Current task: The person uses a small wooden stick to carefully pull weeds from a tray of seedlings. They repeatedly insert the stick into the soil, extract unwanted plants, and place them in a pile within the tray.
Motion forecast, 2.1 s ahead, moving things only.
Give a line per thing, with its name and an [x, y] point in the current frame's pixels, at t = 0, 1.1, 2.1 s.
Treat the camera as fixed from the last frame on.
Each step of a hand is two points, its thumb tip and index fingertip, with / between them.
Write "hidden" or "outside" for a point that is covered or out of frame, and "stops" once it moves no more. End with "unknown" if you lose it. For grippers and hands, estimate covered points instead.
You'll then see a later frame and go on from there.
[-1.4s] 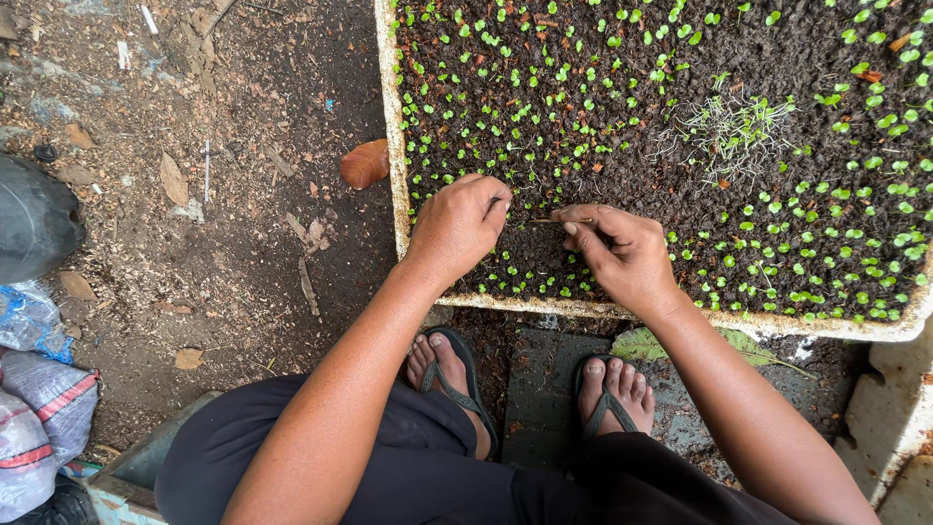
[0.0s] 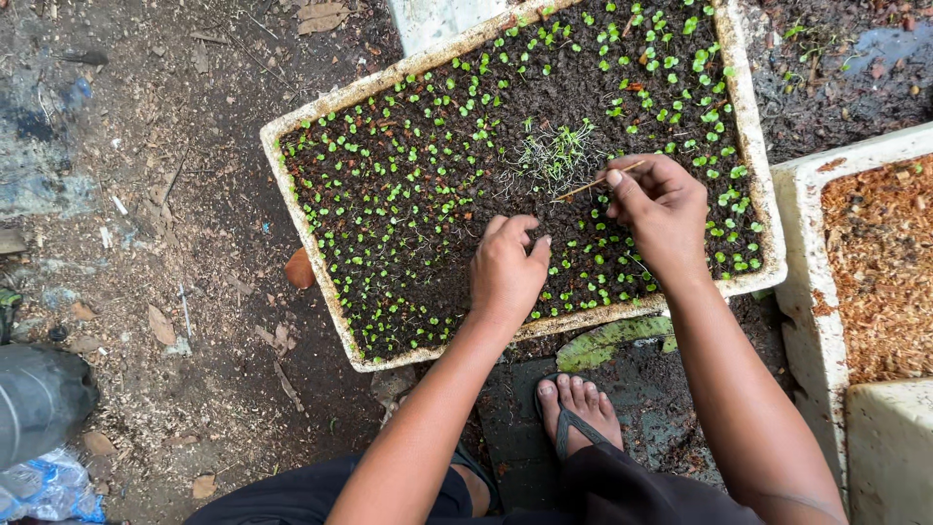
small wooden stick: [599, 181] [533, 265] [499, 245]
tiny weed sprout: hidden [479, 290] [416, 285]
left hand: [541, 244]/[536, 229] [478, 285]/[479, 276] [406, 278]/[414, 282]
right hand: [613, 172]/[613, 164] [494, 289]/[481, 263] [490, 245]/[479, 248]

